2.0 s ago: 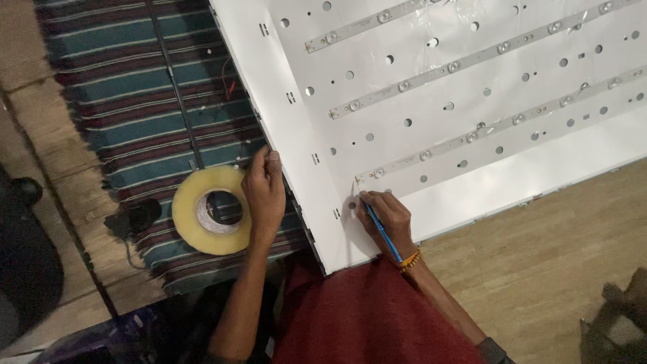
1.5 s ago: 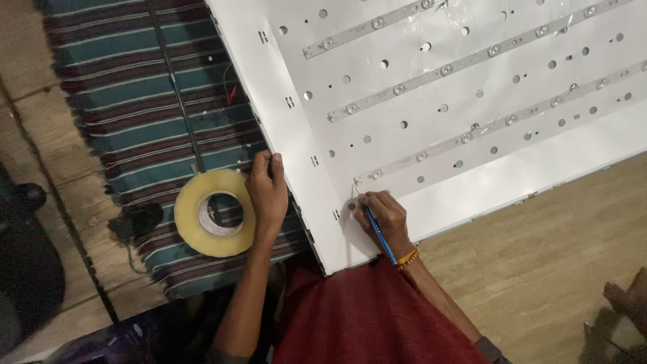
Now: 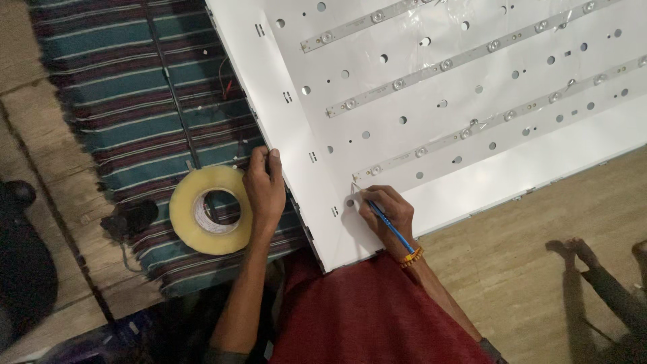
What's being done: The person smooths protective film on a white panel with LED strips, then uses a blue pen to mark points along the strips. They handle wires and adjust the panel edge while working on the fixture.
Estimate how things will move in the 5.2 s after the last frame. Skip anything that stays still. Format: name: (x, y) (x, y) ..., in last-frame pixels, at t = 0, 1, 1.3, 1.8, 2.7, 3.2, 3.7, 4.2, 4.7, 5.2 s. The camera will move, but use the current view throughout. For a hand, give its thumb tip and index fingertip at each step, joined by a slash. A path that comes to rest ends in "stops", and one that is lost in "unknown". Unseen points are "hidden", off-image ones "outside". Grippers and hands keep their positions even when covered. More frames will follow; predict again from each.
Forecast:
blue pen-style craft knife: (386, 221) (383, 225) (383, 221) (383, 221) (379, 222) (385, 221) (411, 192) (407, 203) (497, 233) (519, 241)
left hand: (275, 151)/(275, 155) (276, 149)/(276, 156) (276, 150)/(276, 155) (276, 149)/(277, 155) (277, 148)/(278, 155) (277, 147)/(277, 153) (277, 146)/(276, 155) (335, 183)/(328, 173) (357, 190)/(352, 179) (349, 184)/(344, 179)
right hand: (364, 200)/(366, 194) (365, 199)/(367, 192) (364, 198)/(365, 189) (362, 196)/(364, 188) (363, 193)/(367, 188) (368, 191)/(372, 188) (377, 178)/(373, 178) (373, 172)/(376, 179) (424, 164)/(424, 166) (430, 163)/(432, 163)

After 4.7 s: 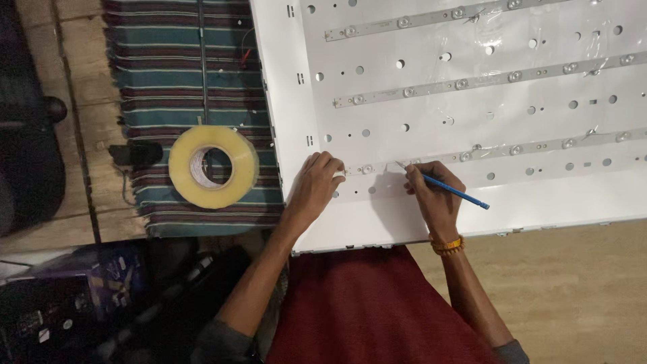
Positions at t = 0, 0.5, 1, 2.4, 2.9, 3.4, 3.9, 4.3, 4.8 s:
blue pen-style craft knife: (445, 187) (456, 191) (460, 192) (106, 63) stops
red and black wires: (246, 54) (246, 54) (246, 54) outside (286, 12) outside (260, 37) (271, 66) (282, 41)
white perforated reflector sheet: (460, 111) (460, 111) (460, 111) (460, 111) (460, 111) (493, 48) (475, 51) (471, 53) (485, 51)
left hand: (343, 180)/(341, 169) (337, 175)/(333, 168) (330, 156)/(326, 156) (200, 126)/(198, 115) outside outside (237, 57)/(220, 31) (280, 159)/(276, 156) (292, 76)/(287, 62)
right hand: (410, 166)/(411, 169) (417, 167)/(419, 168) (420, 166)/(421, 167) outside outside (268, 64)/(292, 28) (326, 61)/(329, 49) (338, 63)/(339, 52) (342, 58)/(344, 48)

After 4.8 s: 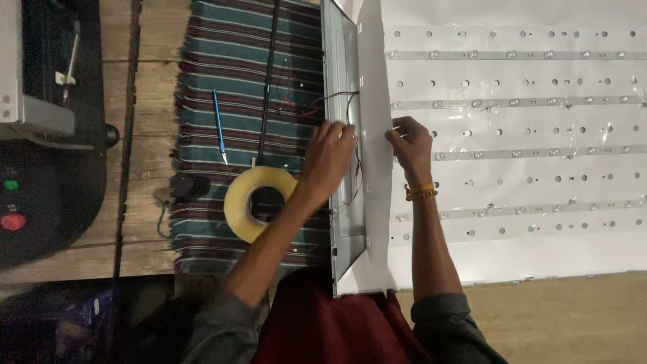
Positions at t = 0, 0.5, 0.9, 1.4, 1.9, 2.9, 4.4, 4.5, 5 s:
red and black wires: (349, 116) (344, 115) (345, 115) (331, 121) (339, 112) (320, 86) (357, 119) (358, 119) (331, 128)
white perforated reflector sheet: (502, 133) (526, 122) (524, 122) (527, 119) (528, 117) (476, 115) (502, 136) (504, 136) (502, 142)
left hand: (357, 142)/(352, 132) (346, 91)/(346, 89) (349, 76)/(347, 79) (332, 80)/(335, 69) (348, 105)/(342, 109) (246, 45)/(241, 35) (366, 172)/(361, 160) (366, 167)/(365, 161) (339, 164)/(345, 168)
right hand: (390, 133)/(389, 127) (387, 124)/(386, 119) (386, 122)/(385, 118) (388, 121)/(388, 115) (391, 121)/(391, 116) (353, 136)/(353, 133) (390, 200)/(388, 199) (390, 200)/(388, 199) (378, 207)/(378, 203)

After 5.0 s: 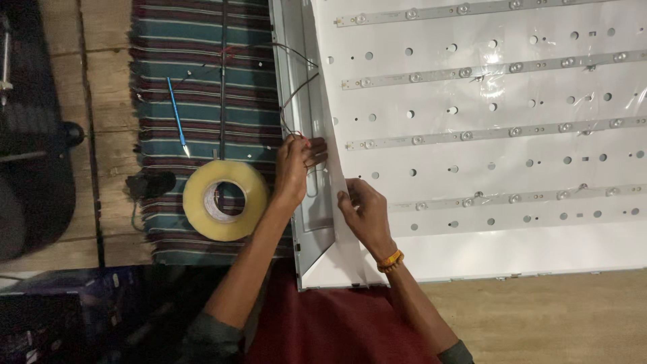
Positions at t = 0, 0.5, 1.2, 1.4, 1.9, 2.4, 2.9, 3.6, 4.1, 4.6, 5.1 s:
red and black wires: (293, 97) (294, 97) (292, 100) (284, 104) (222, 48) (224, 51) (224, 48) (230, 56) (234, 57) (310, 110) (322, 105)
white perforated reflector sheet: (485, 119) (485, 115) (477, 113) (469, 111) (464, 113) (463, 116) (461, 113) (463, 115) (466, 113) (471, 113) (476, 113)
left hand: (303, 140)/(309, 144) (309, 141)/(314, 146) (307, 144)/(312, 150) (297, 151)/(304, 149) (325, 191)/(315, 184) (321, 201)/(317, 188) (327, 197)/(325, 186) (325, 170)/(331, 175) (346, 179)/(341, 167) (325, 164)/(323, 149) (335, 155)/(331, 153)
right hand: (340, 192)/(342, 186) (329, 190)/(329, 166) (330, 195)/(328, 170) (309, 204)/(317, 172) (340, 251)/(336, 240) (353, 254)/(349, 241) (331, 206)/(349, 177) (378, 161)/(371, 157) (338, 141)/(358, 124) (368, 124)/(366, 120) (378, 123)/(374, 121)

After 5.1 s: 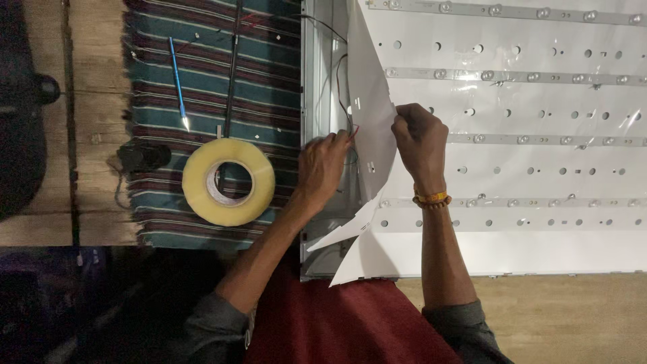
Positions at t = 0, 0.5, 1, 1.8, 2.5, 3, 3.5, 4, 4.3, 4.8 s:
red and black wires: (340, 91) (306, 93) (311, 90) (308, 90) (311, 88) (232, 11) (207, 5) (223, 13) (211, 18) (206, 10)
white perforated reflector sheet: (502, 121) (502, 120) (495, 122) (495, 124) (492, 126) (475, 128) (459, 135) (464, 140) (457, 143) (443, 142)
left hand: (348, 146)/(343, 143) (345, 125)/(351, 134) (349, 119)/(352, 125) (359, 144)/(362, 129) (338, 139)/(336, 138) (313, 147)/(321, 149) (299, 156)/(294, 158) (309, 146)/(311, 143) (287, 142)/(295, 145) (284, 151)/(296, 153)
right hand: (399, 118)/(394, 115) (389, 128)/(379, 112) (362, 138)/(360, 128) (367, 138)/(367, 130) (387, 131)/(389, 124) (333, 168)/(337, 159) (350, 186)/(349, 177) (344, 173)/(343, 161) (345, 164)/(347, 150) (350, 142)/(354, 126)

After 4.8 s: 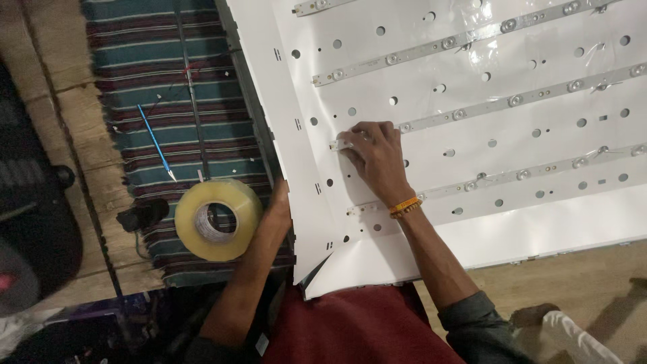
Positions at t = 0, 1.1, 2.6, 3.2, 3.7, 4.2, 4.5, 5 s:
red and black wires: (195, 69) (202, 70) (204, 65) (205, 63) (212, 64) (218, 64) (221, 60) (223, 58)
white perforated reflector sheet: (463, 117) (464, 118) (469, 118) (473, 115) (477, 114) (480, 112) (486, 108) (490, 103)
left hand: (296, 169)/(311, 166) (299, 158)/(312, 159) (300, 162)/(313, 161) (304, 171)/(317, 173) (312, 165)/(322, 161) (320, 161)/(331, 158) (323, 160)/(332, 158) (317, 159)/(334, 162)
right hand: (344, 151)/(342, 136) (347, 151)/(346, 136) (353, 147)/(352, 132) (355, 145)/(353, 131) (351, 162)/(353, 148) (343, 167)/(349, 147) stops

